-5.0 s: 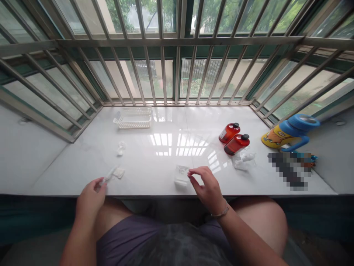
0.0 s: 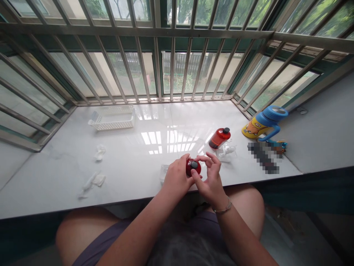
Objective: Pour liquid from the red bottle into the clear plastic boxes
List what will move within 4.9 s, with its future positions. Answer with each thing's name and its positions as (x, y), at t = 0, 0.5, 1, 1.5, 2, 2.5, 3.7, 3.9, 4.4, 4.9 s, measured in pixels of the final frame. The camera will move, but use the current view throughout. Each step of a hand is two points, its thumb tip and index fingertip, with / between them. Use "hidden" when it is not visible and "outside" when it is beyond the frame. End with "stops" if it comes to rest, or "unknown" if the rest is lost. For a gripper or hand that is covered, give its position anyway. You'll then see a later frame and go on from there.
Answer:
black bottle cap: (194, 165) (195, 164) (211, 167) (215, 163) stops
clear square plastic container: (164, 174) (164, 174) (164, 174) (164, 174) (166, 175) (166, 191) (196, 193) (200, 192) (218, 180) (219, 180)
left hand: (198, 175)/(190, 156) (195, 174)/(190, 156) (199, 177)/(190, 156) (179, 182)/(168, 155) (167, 181)/(166, 165) (165, 201)/(164, 178) (198, 210)/(193, 177) (201, 209)/(198, 178) (190, 188)/(177, 156) (205, 206)/(195, 166)
right hand: (194, 171)/(206, 153) (194, 169)/(208, 152) (210, 164)/(211, 166) (211, 162)/(212, 161) (209, 175)/(206, 172) (183, 197)/(174, 194) (213, 226)/(197, 174) (208, 214)/(200, 175) (221, 198)/(219, 167) (221, 196)/(218, 167)

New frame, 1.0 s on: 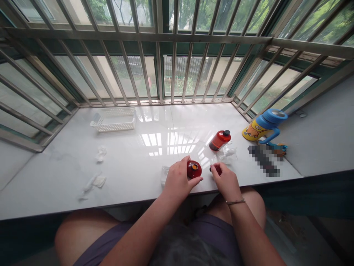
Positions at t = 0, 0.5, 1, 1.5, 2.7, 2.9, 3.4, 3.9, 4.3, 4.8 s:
clear square plastic container: (165, 176) (165, 176) (168, 177) (168, 193) (198, 194) (202, 194) (220, 182) (221, 182) (208, 190) (206, 194)
left hand: (201, 179)/(191, 157) (181, 183)/(169, 156) (168, 183)/(167, 167) (167, 203)/(165, 179) (199, 212)/(195, 179) (203, 211)/(200, 179) (192, 189)/(179, 158) (206, 208)/(196, 167) (207, 206)/(202, 173) (204, 209)/(201, 177)
right hand: (211, 166)/(213, 168) (213, 164)/(213, 163) (211, 177)/(208, 174) (185, 199)/(175, 196) (215, 228)/(199, 176) (210, 216)/(202, 177) (223, 200)/(220, 169) (223, 198)/(219, 169) (216, 217)/(206, 174) (232, 193)/(202, 173)

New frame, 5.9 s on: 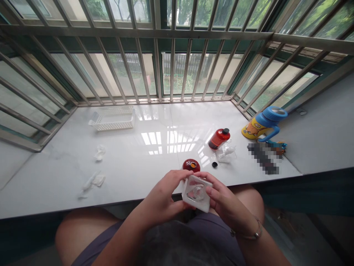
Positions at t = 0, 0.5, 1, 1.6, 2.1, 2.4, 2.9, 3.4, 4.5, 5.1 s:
red bottle: (191, 167) (191, 167) (191, 167) (191, 167) (191, 167) (191, 167) (191, 167) (191, 167) (191, 167) (179, 176)
clear square plastic container: (197, 193) (193, 196) (191, 197) (193, 203) (197, 197) (205, 190) (200, 188) (198, 191) (216, 180) (212, 174)
left hand: (192, 204)/(195, 174) (191, 219)/(191, 176) (188, 211)/(189, 184) (187, 221)/(195, 188) (192, 225)/(193, 177) (195, 215)/(190, 168) (212, 215)/(197, 169) (206, 210)/(196, 171) (189, 183)/(183, 151) (187, 189)/(181, 166)
right hand: (205, 187)/(195, 177) (199, 188)/(191, 177) (197, 189)/(188, 177) (197, 193)/(187, 184) (202, 187)/(192, 180) (214, 181)/(203, 173) (211, 179)/(200, 173) (212, 183)/(198, 176) (227, 176)/(216, 165) (219, 173)/(215, 160)

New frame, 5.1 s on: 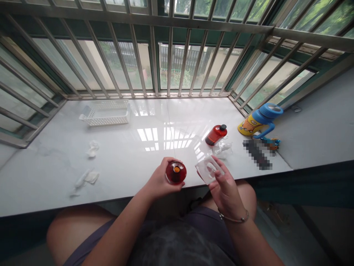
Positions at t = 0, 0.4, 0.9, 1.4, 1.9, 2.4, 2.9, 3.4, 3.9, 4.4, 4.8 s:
red bottle: (175, 173) (173, 181) (171, 180) stops
clear square plastic container: (209, 170) (197, 172) (194, 172) (194, 171) (194, 170) stops
left hand: (183, 185)/(178, 163) (184, 199)/(173, 166) (183, 196)/(174, 164) (181, 193)/(174, 165) stops
right hand: (215, 169)/(212, 156) (200, 171)/(201, 157) (193, 174)/(197, 158) (191, 173)/(196, 157) (189, 174)/(195, 156) stops

